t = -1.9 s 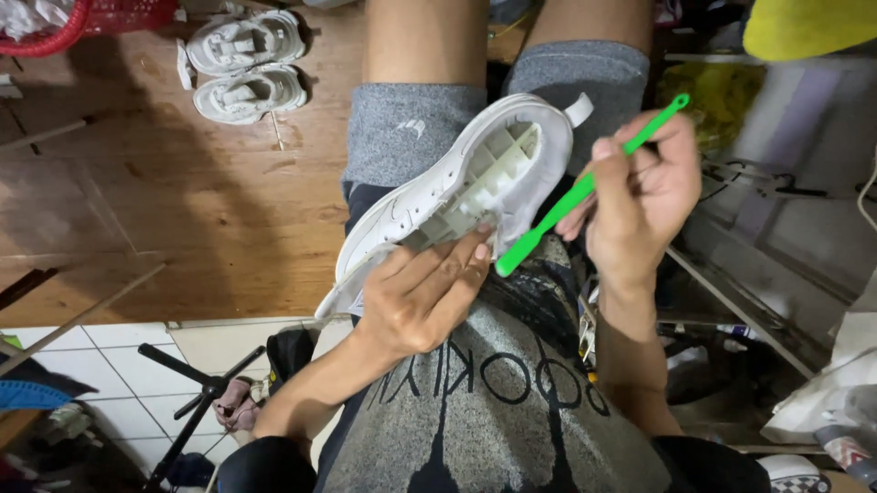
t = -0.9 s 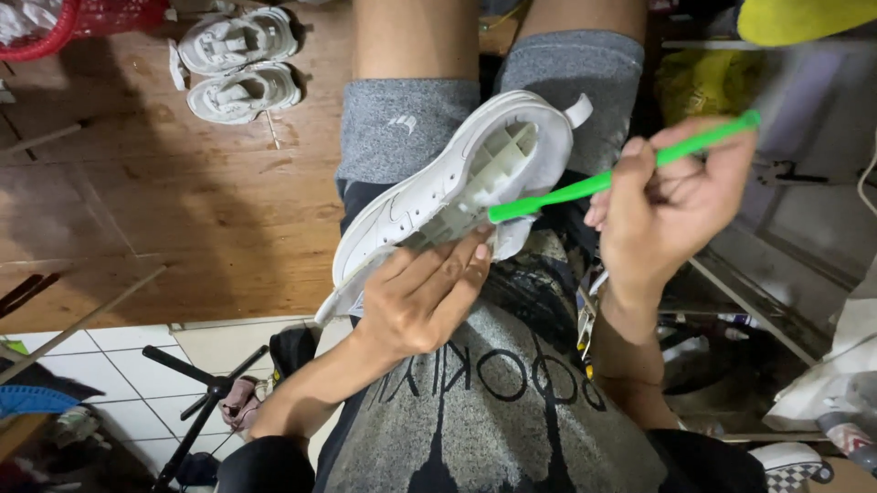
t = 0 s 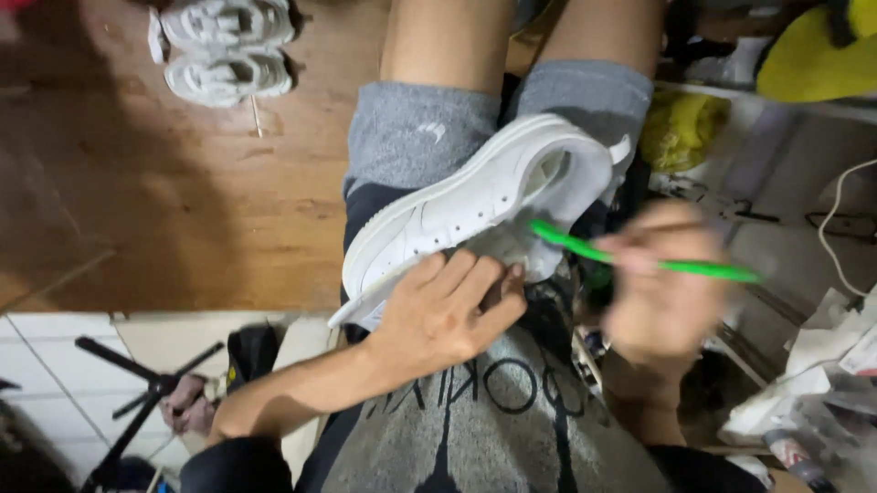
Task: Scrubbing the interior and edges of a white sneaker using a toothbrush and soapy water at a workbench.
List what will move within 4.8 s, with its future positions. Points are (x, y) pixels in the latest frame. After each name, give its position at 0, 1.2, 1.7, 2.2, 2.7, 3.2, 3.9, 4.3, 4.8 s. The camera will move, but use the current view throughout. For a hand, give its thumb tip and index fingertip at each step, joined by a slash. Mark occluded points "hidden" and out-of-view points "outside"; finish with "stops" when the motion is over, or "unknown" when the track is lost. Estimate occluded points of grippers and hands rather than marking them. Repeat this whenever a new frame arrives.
white sneaker: (473, 205) (474, 206) (488, 196) (486, 196) (497, 201) (493, 199) (488, 192) (489, 193) (500, 185)
green toothbrush: (637, 262) (558, 287) (600, 247) (608, 229) (630, 218) (638, 218) (648, 218) (599, 193) (651, 206)
left hand: (510, 274)/(507, 291) (509, 272)/(505, 294) (515, 263)/(509, 281) (507, 260)/(510, 268) (514, 267)/(517, 281) (492, 258)/(523, 272) (458, 255)/(506, 269) (480, 248)/(512, 266) (507, 242)/(505, 251)
right hand: (638, 256)/(625, 257) (539, 291)/(550, 286) (590, 238)/(580, 234) (605, 223)/(588, 215) (622, 212)/(608, 214) (625, 207)/(614, 213) (633, 208)/(631, 221) (585, 189)/(605, 203) (642, 190)/(625, 205)

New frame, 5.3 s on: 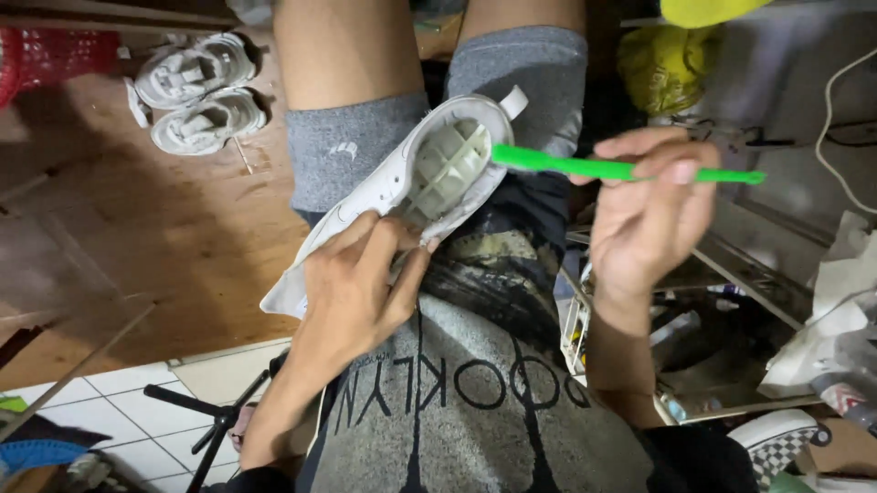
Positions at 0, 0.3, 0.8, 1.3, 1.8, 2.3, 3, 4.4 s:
green toothbrush: (623, 171) (558, 197) (549, 192) (558, 157) (513, 189) (520, 173) (546, 187) (520, 176)
left hand: (425, 241)/(401, 251) (425, 250)/(408, 253) (431, 254)/(416, 254) (425, 257)/(412, 256) (418, 255)/(412, 257) (424, 255)/(414, 261) (423, 246)/(409, 262) (437, 264)/(419, 269)
right hand: (679, 164)/(643, 167) (617, 184)/(579, 197) (607, 173)/(569, 180) (591, 133)/(578, 128) (541, 152)/(537, 154) (549, 138)/(551, 137) (561, 159)/(571, 162) (536, 146)/(541, 128)

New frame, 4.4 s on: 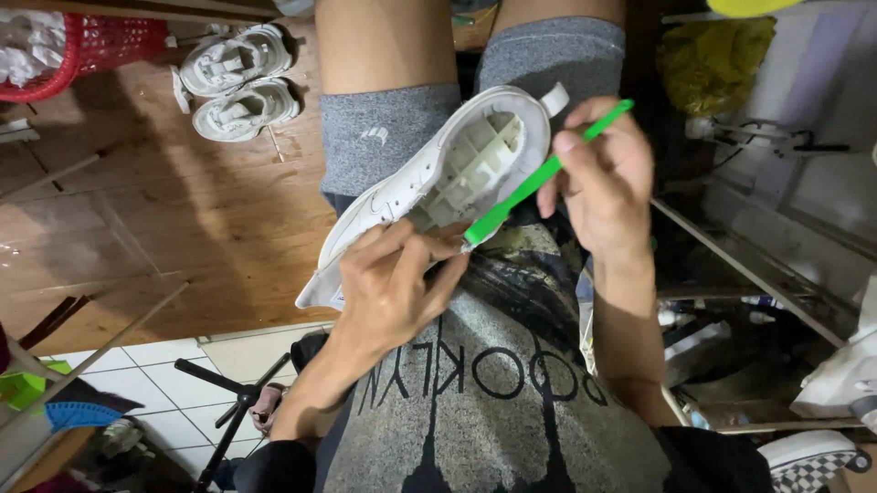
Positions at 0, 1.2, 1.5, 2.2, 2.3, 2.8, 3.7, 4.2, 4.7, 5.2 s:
white sneaker: (436, 181) (437, 199) (434, 202) (434, 199) (429, 195) (434, 194) (426, 196) (428, 198) (432, 194) (424, 194)
green toothbrush: (548, 168) (571, 220) (537, 197) (575, 188) (545, 176) (567, 177) (543, 156) (569, 169) (570, 200) (658, 194)
left hand: (460, 253)/(442, 257) (461, 255)/(481, 264) (460, 262)/(477, 272) (456, 248)/(473, 257) (435, 249)/(486, 245) (457, 244)/(478, 244) (439, 249)/(476, 247) (454, 241)/(464, 253) (458, 255)/(474, 247) (455, 250)/(460, 257)
right hand: (566, 138)/(573, 120) (563, 207)/(581, 206) (531, 190)/(536, 196) (582, 166)/(585, 171) (535, 173)/(564, 175) (557, 165)/(581, 176) (541, 147)/(566, 162) (569, 149)/(583, 168) (582, 176)/(575, 193) (682, 171)/(651, 187)

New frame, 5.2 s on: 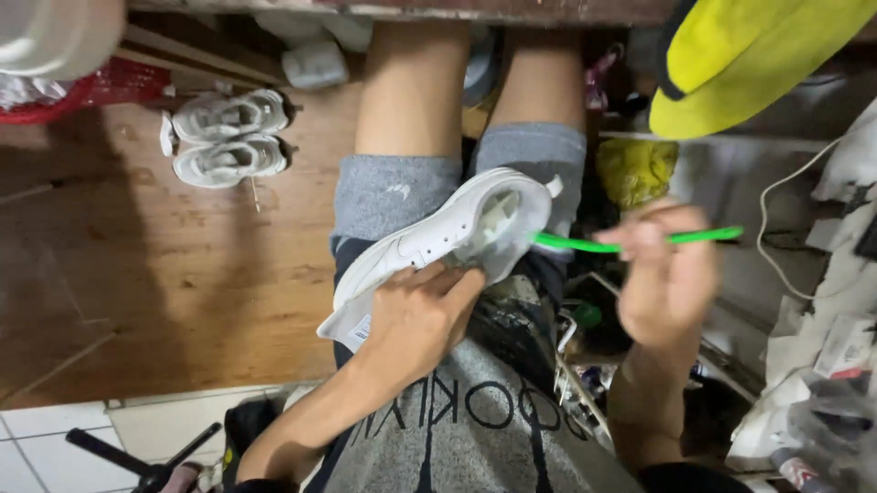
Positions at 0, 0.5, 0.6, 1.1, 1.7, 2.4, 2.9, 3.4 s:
white sneaker: (441, 240) (424, 240) (418, 242) (415, 236) (419, 224) (440, 227) (444, 227) (439, 205)
green toothbrush: (636, 242) (854, 58) outside outside outside outside outside hidden
yellow cloth with gray backing: (754, 58) (754, 58) (754, 58) (754, 58) (754, 58) (754, 58) (754, 58) (780, 150)
left hand: (465, 288)/(467, 295) (475, 267)/(462, 269) (474, 269)/(457, 274) (464, 263)/(455, 266) (471, 259)/(451, 258) (483, 264)/(461, 264) (483, 260)/(460, 264) (453, 245)/(455, 257)
right hand: (648, 229)/(625, 242) outside outside outside outside outside (697, 67)/outside outside

